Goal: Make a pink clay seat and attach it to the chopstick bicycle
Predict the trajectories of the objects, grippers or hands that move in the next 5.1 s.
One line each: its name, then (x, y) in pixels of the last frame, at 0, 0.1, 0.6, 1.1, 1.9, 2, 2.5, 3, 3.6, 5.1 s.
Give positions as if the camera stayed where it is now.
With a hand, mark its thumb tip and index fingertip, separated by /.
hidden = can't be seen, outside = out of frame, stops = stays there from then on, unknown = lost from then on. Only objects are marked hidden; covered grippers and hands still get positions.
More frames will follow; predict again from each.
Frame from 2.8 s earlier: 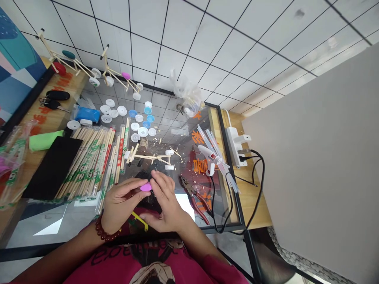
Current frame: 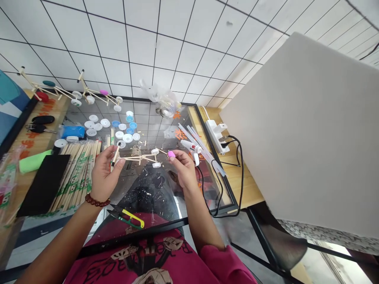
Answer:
pink clay seat: (171, 155) (167, 158) (159, 161) (160, 160) (157, 162) (157, 162) (160, 160) (154, 153) (149, 153) (146, 155)
left hand: (124, 159)/(115, 146) (123, 158)/(121, 148) (125, 156)/(126, 151) unknown
right hand: (171, 158)/(172, 154) (166, 160)/(168, 156) (159, 163)/(160, 161) (159, 163)/(160, 161) (157, 164)/(158, 161) (157, 164)/(158, 161) (160, 162)/(161, 160) (154, 156)/(155, 151) (149, 157)/(149, 152) (149, 158)/(146, 154)

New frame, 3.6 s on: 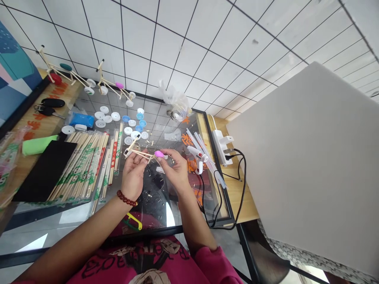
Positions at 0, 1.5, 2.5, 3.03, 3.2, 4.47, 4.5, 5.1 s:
left hand: (148, 159)/(140, 152) (158, 154)/(141, 147) stops

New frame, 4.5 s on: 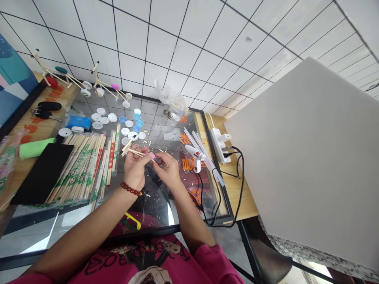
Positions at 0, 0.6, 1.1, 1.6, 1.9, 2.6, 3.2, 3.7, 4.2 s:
left hand: (153, 153)/(139, 145) (153, 153)/(139, 145) (141, 154)/(137, 150) (145, 159)/(139, 153) (141, 156)/(138, 151) stops
right hand: (154, 161)/(152, 157) (153, 161)/(152, 158) (152, 162)/(153, 154) (152, 159)/(152, 151) (151, 157)/(151, 150) (155, 158)/(152, 149) (150, 161)/(153, 146) (150, 161)/(151, 148) (152, 160)/(156, 147)

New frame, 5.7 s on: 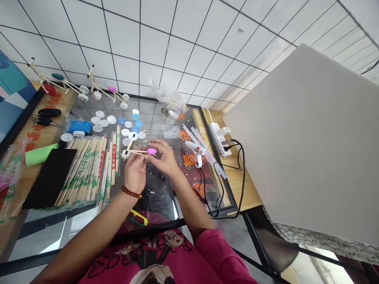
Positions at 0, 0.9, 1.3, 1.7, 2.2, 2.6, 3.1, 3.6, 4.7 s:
left hand: (145, 155)/(142, 149) (145, 155)/(142, 149) (144, 154)/(141, 150) (144, 146)/(143, 146) (146, 148)/(144, 146) (146, 148)/(142, 146) (146, 149)/(143, 147) (143, 149)/(142, 147) (130, 163)/(118, 141)
right hand: (144, 156)/(146, 147) (145, 155)/(146, 148) (151, 157)/(155, 141) (153, 166)/(155, 147) (152, 167)/(155, 146) (152, 169)/(153, 147) (152, 168)/(154, 147) (156, 157)/(155, 147) (154, 161)/(157, 158)

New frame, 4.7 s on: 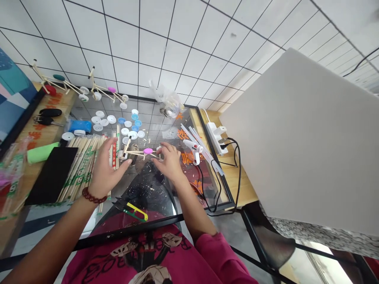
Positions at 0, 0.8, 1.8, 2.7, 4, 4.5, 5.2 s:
pink clay seat: (148, 151) (150, 151) (150, 148) (147, 134) (149, 152) stops
chopstick bicycle with white wheels: (139, 154) (141, 154) (140, 153) (138, 137) (139, 157) (139, 156) (138, 159)
left hand: (130, 160)/(119, 139) (136, 152)/(135, 140) (131, 149)/(137, 145) (127, 131)/(131, 124) (130, 159)/(131, 145) stops
right hand: (153, 159)/(156, 156) (155, 159)/(156, 157) (153, 155)/(152, 152) (149, 141)/(147, 135) (151, 159)/(149, 153) (150, 160)/(150, 154) (142, 158)/(143, 153)

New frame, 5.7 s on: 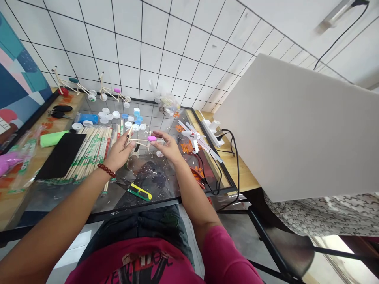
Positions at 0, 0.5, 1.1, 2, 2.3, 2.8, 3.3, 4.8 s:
crumpled clear plastic bag: (166, 101) (166, 101) (166, 101) (166, 101) (166, 101) (166, 101) (163, 97) (183, 106)
left hand: (135, 142)/(134, 130) (137, 144)/(132, 129) (135, 142)/(134, 131) (137, 142)/(136, 131) (137, 142)/(136, 132) (137, 143)/(135, 131) (137, 145)/(124, 126) unknown
right hand: (150, 143)/(151, 133) (153, 148)/(153, 136) (152, 146)/(151, 142) (153, 146)/(151, 142) (153, 146)/(151, 142) (152, 148)/(152, 143) (167, 108)/(164, 104) (154, 149)/(155, 139)

